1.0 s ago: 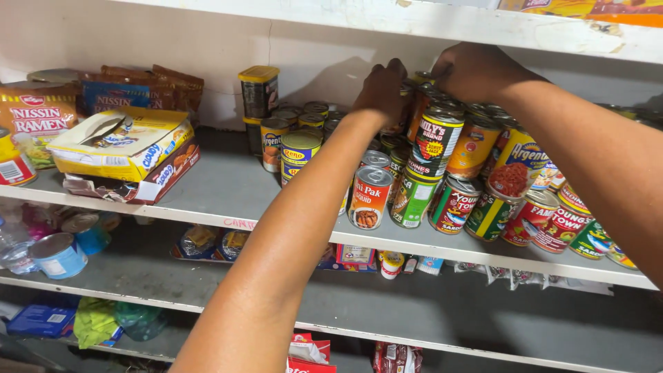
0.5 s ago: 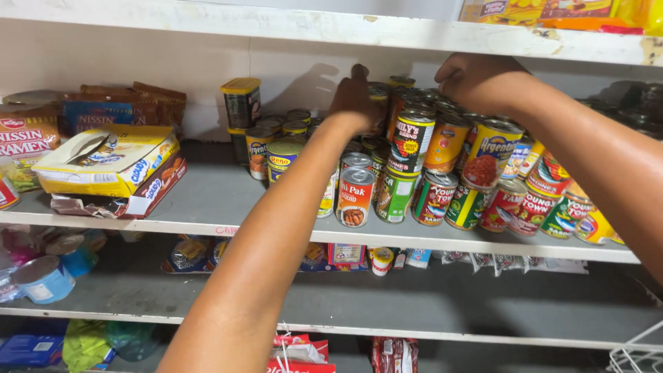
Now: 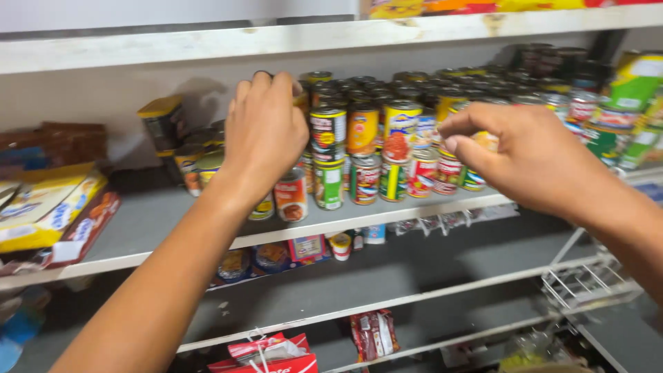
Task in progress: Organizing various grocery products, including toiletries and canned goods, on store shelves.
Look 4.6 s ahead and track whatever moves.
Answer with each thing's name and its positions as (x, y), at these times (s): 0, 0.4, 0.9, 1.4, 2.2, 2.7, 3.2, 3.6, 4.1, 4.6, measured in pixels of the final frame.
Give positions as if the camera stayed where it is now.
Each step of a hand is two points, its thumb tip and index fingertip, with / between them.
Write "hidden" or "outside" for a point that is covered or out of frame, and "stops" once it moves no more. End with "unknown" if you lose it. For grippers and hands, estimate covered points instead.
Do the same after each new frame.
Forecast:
blue and white can: hidden hidden hidden outside hidden outside (560, 279) (236, 212) (202, 168) (231, 148)
yellow can: hidden hidden hidden hidden hidden outside (525, 224) (281, 173) (267, 126) (272, 113)
left hand: (290, 109)/(291, 97) (603, 195)/(624, 176) outside outside unknown
right hand: (453, 145)/(446, 128) outside unknown

